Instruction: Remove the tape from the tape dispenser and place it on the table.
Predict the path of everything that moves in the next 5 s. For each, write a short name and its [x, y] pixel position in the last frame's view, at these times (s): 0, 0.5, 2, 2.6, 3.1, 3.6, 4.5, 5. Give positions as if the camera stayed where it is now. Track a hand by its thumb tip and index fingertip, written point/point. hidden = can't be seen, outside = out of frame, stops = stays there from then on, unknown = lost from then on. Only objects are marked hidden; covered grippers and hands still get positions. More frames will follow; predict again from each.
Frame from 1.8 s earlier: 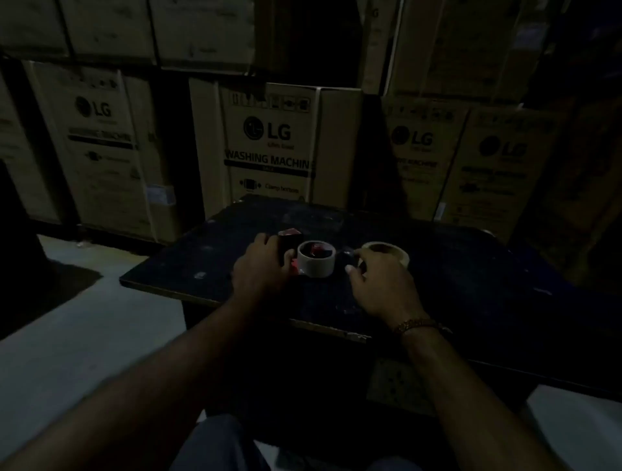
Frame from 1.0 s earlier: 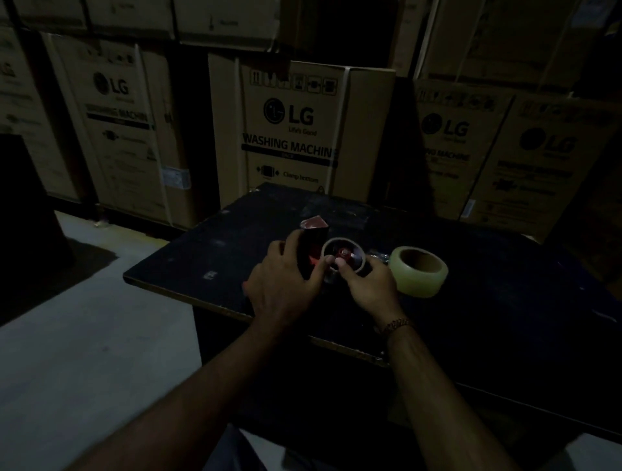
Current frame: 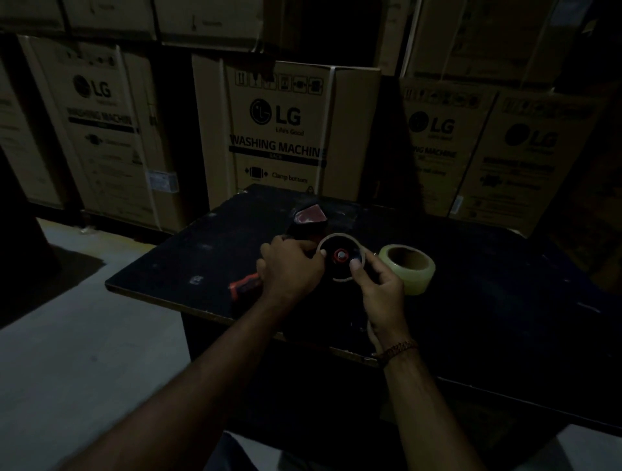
red and black tape dispenser: [307, 239] [308, 249] [306, 252] stops
thin white tape roll: [341, 257] [343, 267] [339, 271] [340, 274] stops
left hand: [324, 246]/[317, 241] [325, 259]/[323, 257] [317, 264]/[313, 265] [318, 268]/[309, 272] [320, 267]/[310, 271] [319, 268]/[308, 271] [322, 265]/[309, 266] [324, 264]/[312, 264]
right hand: [347, 262]/[356, 249] [340, 262]/[350, 250] [332, 267]/[334, 263] [331, 270]/[339, 264] [332, 270]/[339, 268] [332, 271]/[341, 271] [332, 269]/[344, 272] [334, 269]/[346, 271]

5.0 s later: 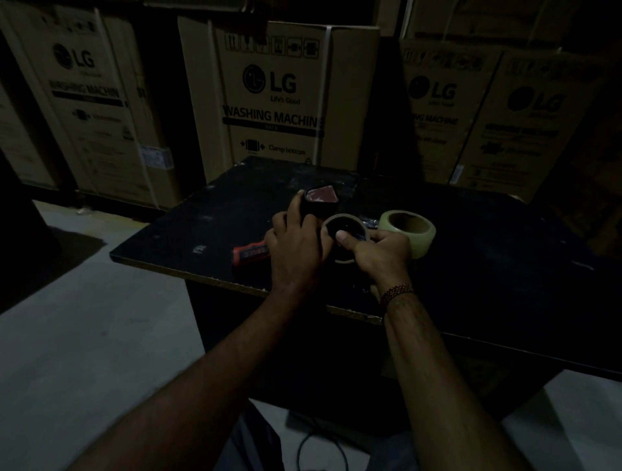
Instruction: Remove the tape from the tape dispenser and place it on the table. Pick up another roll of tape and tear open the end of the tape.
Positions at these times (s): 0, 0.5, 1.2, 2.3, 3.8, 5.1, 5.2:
red and black tape dispenser: [313, 218] [313, 218] [307, 221] [309, 223] [309, 230] [315, 236] [315, 236]
thin white tape roll: [346, 238] [346, 237] [343, 236] [343, 237] [396, 248] [525, 290] [525, 290]
left hand: [326, 229]/[314, 230] [324, 229]/[315, 232] [319, 228]/[316, 240] [321, 228]/[316, 242] [371, 234]/[370, 249] [367, 239]/[373, 227] [359, 246]/[364, 234]
right hand: [337, 234]/[348, 236] [338, 233]/[352, 236] [340, 233]/[348, 234] [340, 232]/[354, 233] [414, 221]/[408, 253] [407, 245]/[414, 224] [395, 252]/[404, 219]

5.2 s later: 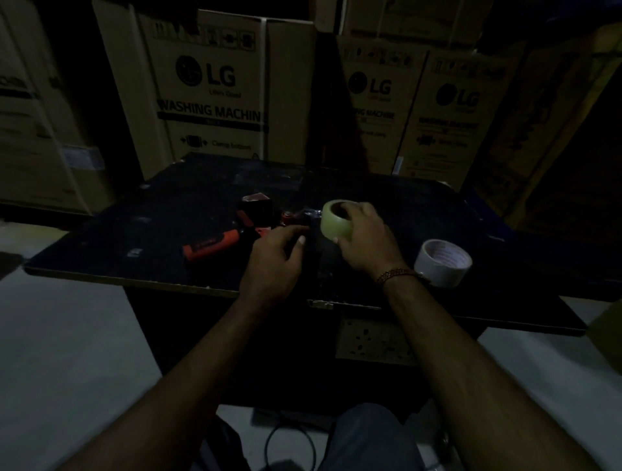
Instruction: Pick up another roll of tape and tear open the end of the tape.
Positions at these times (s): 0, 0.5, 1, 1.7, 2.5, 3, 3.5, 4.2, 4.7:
yellowish clear tape roll: [340, 220] [342, 223] [341, 228] [356, 242] [365, 235] [347, 239] [343, 239] stops
left hand: [300, 235]/[305, 224] [304, 233]/[303, 221] [343, 229]/[329, 228] [315, 217]/[328, 233] [344, 241]/[336, 219] [319, 233]/[323, 215] [326, 208]/[326, 212] [329, 211]/[322, 208] [327, 205]/[326, 206]
right hand: [336, 239]/[343, 207] [346, 248]/[348, 231] [350, 260]/[347, 245] [372, 221]/[366, 218] [370, 235]/[390, 219] [340, 248]/[351, 240] [326, 252]/[341, 244] [329, 246]/[344, 244] [331, 244]/[345, 243]

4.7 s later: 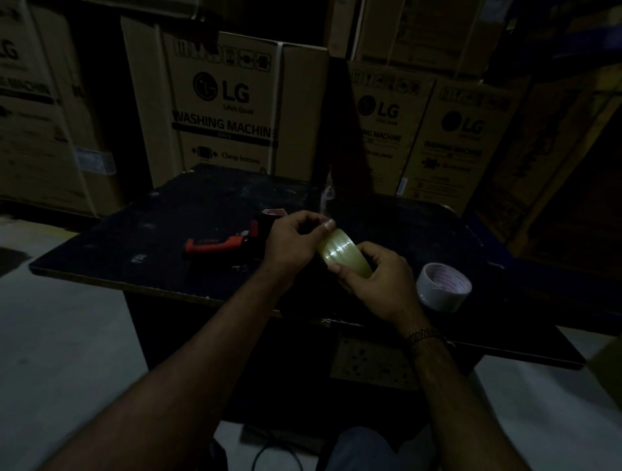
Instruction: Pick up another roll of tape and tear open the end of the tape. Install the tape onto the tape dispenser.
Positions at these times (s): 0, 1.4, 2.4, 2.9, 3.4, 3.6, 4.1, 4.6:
red and black tape dispenser: [255, 241] [261, 241] [262, 241] [264, 239] [266, 240] [271, 231] [274, 238] [270, 239]
yellowish clear tape roll: [344, 254] [340, 236] [306, 247] [306, 256] [312, 256] [318, 250] [320, 259] [320, 260]
left hand: [330, 224]/[329, 224] [260, 252]/[254, 242] [272, 252]/[263, 242] [291, 230]/[266, 249] [297, 242]/[271, 266] [303, 239]/[282, 256] [301, 240]/[277, 242] [294, 245]/[270, 232]
right hand: [331, 262]/[346, 262] [367, 234]/[354, 230] [323, 228]/[317, 257] [327, 233]/[323, 265] [333, 232]/[323, 233] [337, 227]/[329, 221] [339, 244]/[323, 249] [339, 245]/[325, 243]

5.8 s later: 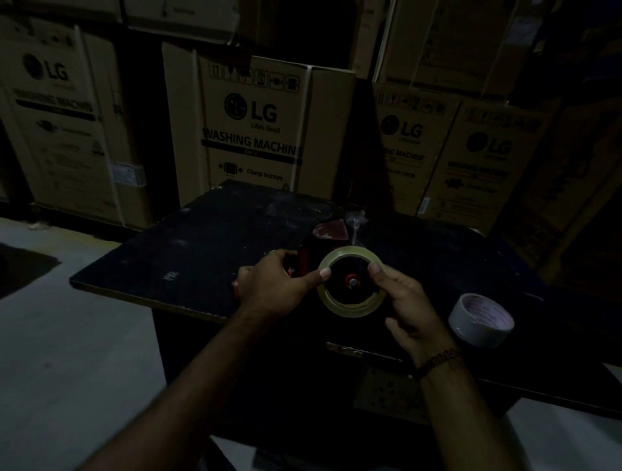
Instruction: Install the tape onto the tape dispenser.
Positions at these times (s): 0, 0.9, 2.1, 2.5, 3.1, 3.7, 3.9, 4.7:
left hand: [328, 265]/[298, 255] [328, 262]/[297, 257] [332, 272]/[303, 259] [334, 274]/[305, 261] [316, 260]/[303, 256] [315, 258]/[305, 255] [315, 258]/[310, 257] [315, 258]/[312, 251]
right hand: [371, 265]/[356, 262] [370, 260]/[354, 260] [358, 244]/[356, 240] [358, 245]/[356, 240] [363, 257]/[364, 256] [369, 254]/[365, 255] [360, 248]/[358, 246] [362, 252]/[369, 249]

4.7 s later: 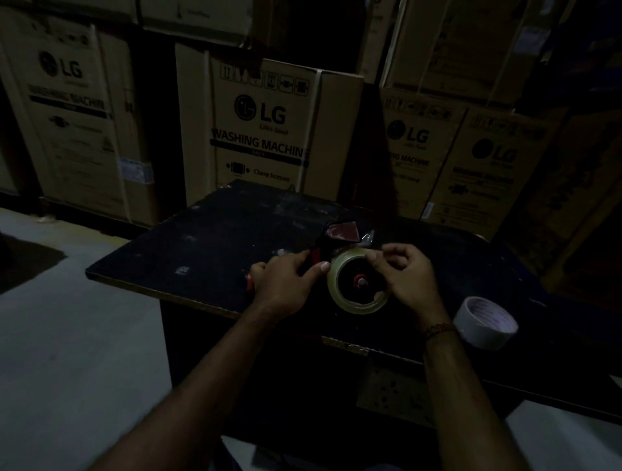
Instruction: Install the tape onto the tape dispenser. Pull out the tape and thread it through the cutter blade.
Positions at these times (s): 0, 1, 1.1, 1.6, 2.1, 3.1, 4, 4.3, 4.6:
left hand: [325, 256]/[321, 250] [331, 264]/[308, 231] [332, 268]/[309, 237] [339, 273]/[313, 246] [337, 276]/[322, 228] [339, 276]/[312, 244] [331, 272]/[311, 243] [339, 278]/[313, 244] [338, 279]/[315, 245]
right hand: [370, 253]/[376, 249] [348, 233]/[365, 222] [339, 236]/[367, 202] [331, 243]/[328, 233] [326, 243]/[336, 227] [375, 239]/[373, 242] [338, 256]/[337, 247] [315, 220]/[316, 222] [323, 202]/[322, 211]

